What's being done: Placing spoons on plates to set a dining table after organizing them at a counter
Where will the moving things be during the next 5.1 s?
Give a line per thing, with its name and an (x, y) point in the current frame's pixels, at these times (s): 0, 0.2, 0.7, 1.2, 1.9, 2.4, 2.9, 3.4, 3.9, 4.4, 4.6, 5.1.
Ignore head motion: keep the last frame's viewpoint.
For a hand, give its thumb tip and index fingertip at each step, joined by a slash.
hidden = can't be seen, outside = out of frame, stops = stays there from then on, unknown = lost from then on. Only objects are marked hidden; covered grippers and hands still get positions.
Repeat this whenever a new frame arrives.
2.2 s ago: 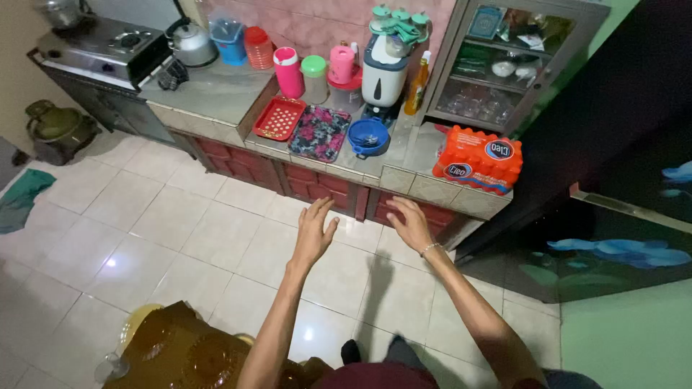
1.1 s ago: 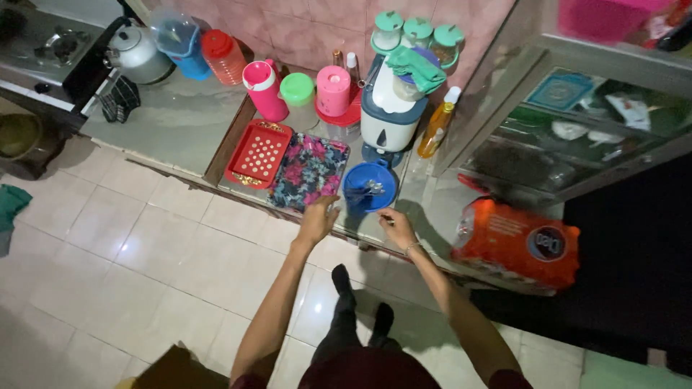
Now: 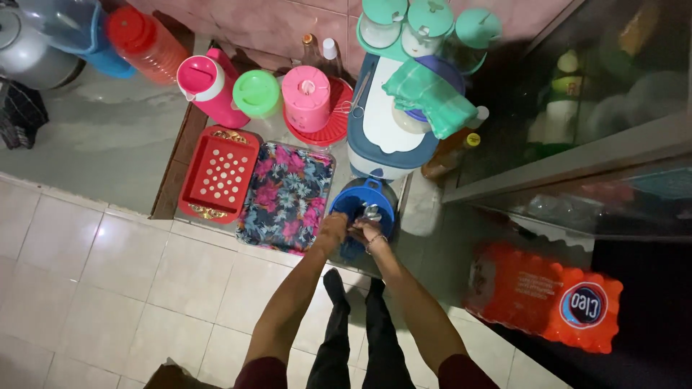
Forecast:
metal spoon: hidden hidden (335, 200) (323, 166) (303, 158) (288, 158) (289, 150) (279, 125) (270, 127) (261, 133) (271, 140) (294, 167)
green cloth: (429, 97) (429, 97) (429, 97) (430, 94) (342, 89) (278, 141) (279, 123) (284, 149) (283, 192) (288, 206) (288, 180) (291, 158)
left hand: (339, 215)/(339, 219) (348, 226)/(347, 221) (339, 217)/(336, 206) (325, 182)/(321, 167) (310, 175)/(306, 155) (289, 171)/(285, 153) (297, 155)/(293, 136) (264, 137)/(275, 116) (272, 136)/(269, 126) (266, 145)/(264, 137) (265, 153)/(272, 142) (301, 196)/(294, 160)
right hand: (354, 220)/(354, 220) (353, 216)/(351, 214) (336, 204)/(336, 197) (385, 114)/(380, 108) (358, 113)/(357, 98) (298, 163)/(276, 148) (295, 141)/(276, 125) (310, 171)/(284, 157) (304, 199)/(276, 198) (311, 211)/(285, 212) (309, 191)/(282, 186) (312, 169)/(288, 159)

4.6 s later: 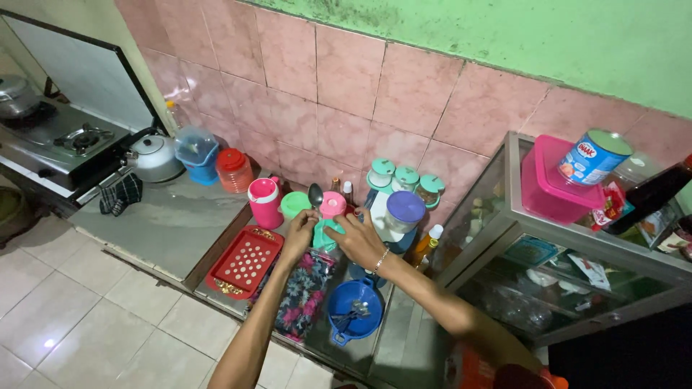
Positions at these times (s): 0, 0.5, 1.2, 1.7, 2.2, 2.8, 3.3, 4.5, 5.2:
metal spoon: (320, 214) (332, 227) (318, 220) (322, 223) (329, 227) (332, 238) (336, 241) (328, 246) (323, 224)
green cloth: (327, 234) (332, 222) (331, 244) (331, 254) (334, 241) (334, 229) (336, 212) (332, 225) (332, 222)
left hand: (315, 221)/(320, 216) (332, 245)/(333, 224) (317, 230)/(317, 217) (324, 231)/(323, 225) (321, 247)/(327, 232) (331, 247)/(333, 236) (337, 255)/(337, 239) (325, 254)/(330, 239) (323, 235)/(323, 222)
right hand: (339, 239)/(327, 231) (344, 226)/(334, 217) (342, 252)/(331, 240) (344, 252)/(331, 248) (344, 244)/(331, 235) (345, 235)/(334, 222) (349, 216)/(337, 206) (346, 231)/(331, 223) (347, 233)/(334, 218)

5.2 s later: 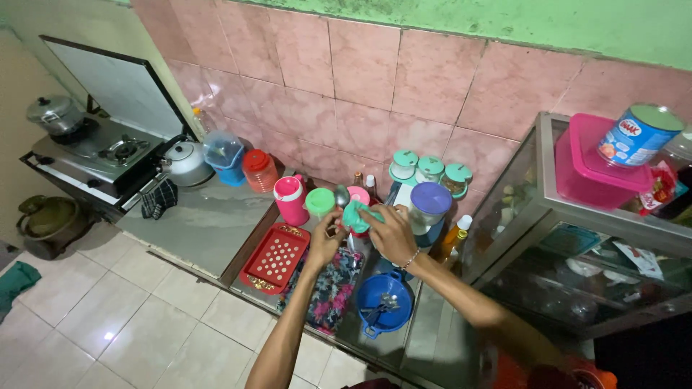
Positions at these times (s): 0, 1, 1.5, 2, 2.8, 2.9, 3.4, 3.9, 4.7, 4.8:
metal spoon: (348, 219) (366, 234) (364, 231) (366, 234) (364, 238) (368, 236) (362, 226) (340, 217) (362, 225) (362, 226)
green cloth: (358, 217) (365, 207) (364, 227) (367, 206) (367, 214) (373, 206) (365, 226) (360, 241) (364, 227) (365, 226)
left hand: (349, 231)/(348, 218) (365, 250)/(369, 235) (364, 243)/(362, 223) (369, 242)/(368, 225) (364, 248)/(368, 231) (366, 248)/(369, 230) (359, 242)/(361, 221) (344, 225)/(341, 212) (361, 245)/(361, 224) (366, 244)/(362, 225)
right hand: (372, 228)/(359, 213) (378, 212)/(364, 202) (378, 236)/(362, 226) (381, 213)/(368, 202) (382, 223)/(367, 213) (385, 214)/(370, 201) (379, 239)/(362, 224) (375, 247)/(358, 241) (376, 233)/(361, 223) (375, 234)/(360, 222)

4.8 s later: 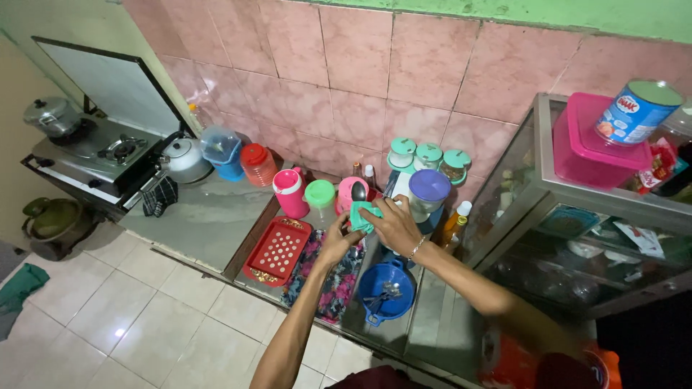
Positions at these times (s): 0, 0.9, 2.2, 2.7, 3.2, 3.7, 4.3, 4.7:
metal spoon: (362, 216) (363, 218) (354, 221) (362, 230) (350, 212) (353, 214) (376, 224) (375, 218)
green cloth: (364, 216) (362, 219) (369, 207) (366, 212) (357, 228) (362, 216) (415, 169) (416, 174)
left hand: (366, 234)/(362, 215) (360, 231)/(361, 216) (357, 231)/(353, 218) (364, 235)/(363, 225) (347, 226)/(352, 209) (354, 227)/(353, 211) (375, 232)/(374, 224) (378, 226)/(373, 214)
right hand: (375, 223)/(360, 212) (372, 225)/(359, 218) (385, 212)/(370, 201) (379, 219)/(367, 209) (372, 235)/(357, 226) (381, 222)/(360, 209) (425, 173)/(419, 164) (418, 193)/(416, 176)

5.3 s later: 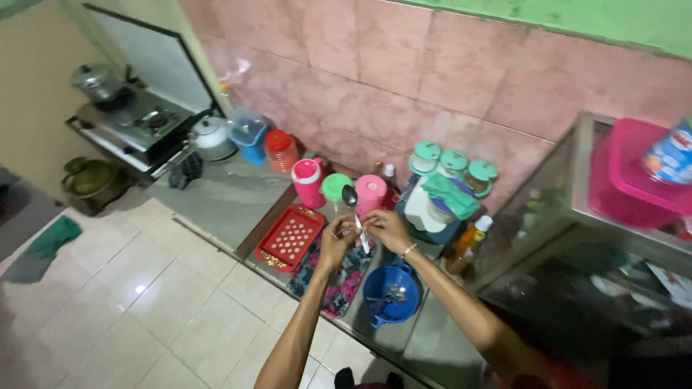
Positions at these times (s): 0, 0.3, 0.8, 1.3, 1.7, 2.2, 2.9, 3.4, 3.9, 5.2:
metal spoon: (358, 218) (324, 233) (277, 285) outside outside outside outside outside hidden hidden
left hand: (360, 230)/(353, 216) (330, 246)/(323, 230) (287, 295)/(272, 283) outside outside outside outside outside unknown
right hand: (365, 227)/(360, 217) (331, 241)/(327, 231) (287, 295)/(277, 280) outside/(207, 385) outside outside outside outside unknown

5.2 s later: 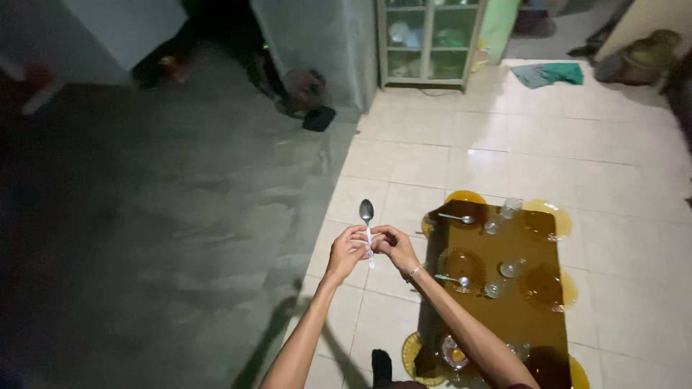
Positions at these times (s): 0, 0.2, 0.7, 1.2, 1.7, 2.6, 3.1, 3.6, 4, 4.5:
metal spoon: (369, 232) (384, 218) (444, 200) (471, 238) (469, 300) (456, 341) (453, 357) (465, 361) (468, 358) (467, 368)
left hand: (368, 249)/(366, 228) (382, 233)/(382, 214) (436, 211)/(445, 196) (454, 243)/(476, 234) (451, 300)/(477, 298) (439, 338)/(465, 344) (440, 354)/(460, 357) (455, 359)/(473, 361) (459, 357)/(474, 359) (464, 371)/(477, 375)
right hand: (374, 247)/(371, 231) (386, 231)/(386, 217) (442, 214)/(449, 198) (457, 245)/(476, 240) (451, 301)/(475, 303) (437, 336)/(457, 346) (440, 352)/(455, 359) (454, 356)/(466, 363) (453, 354)/(467, 361) (453, 363)/(465, 369)

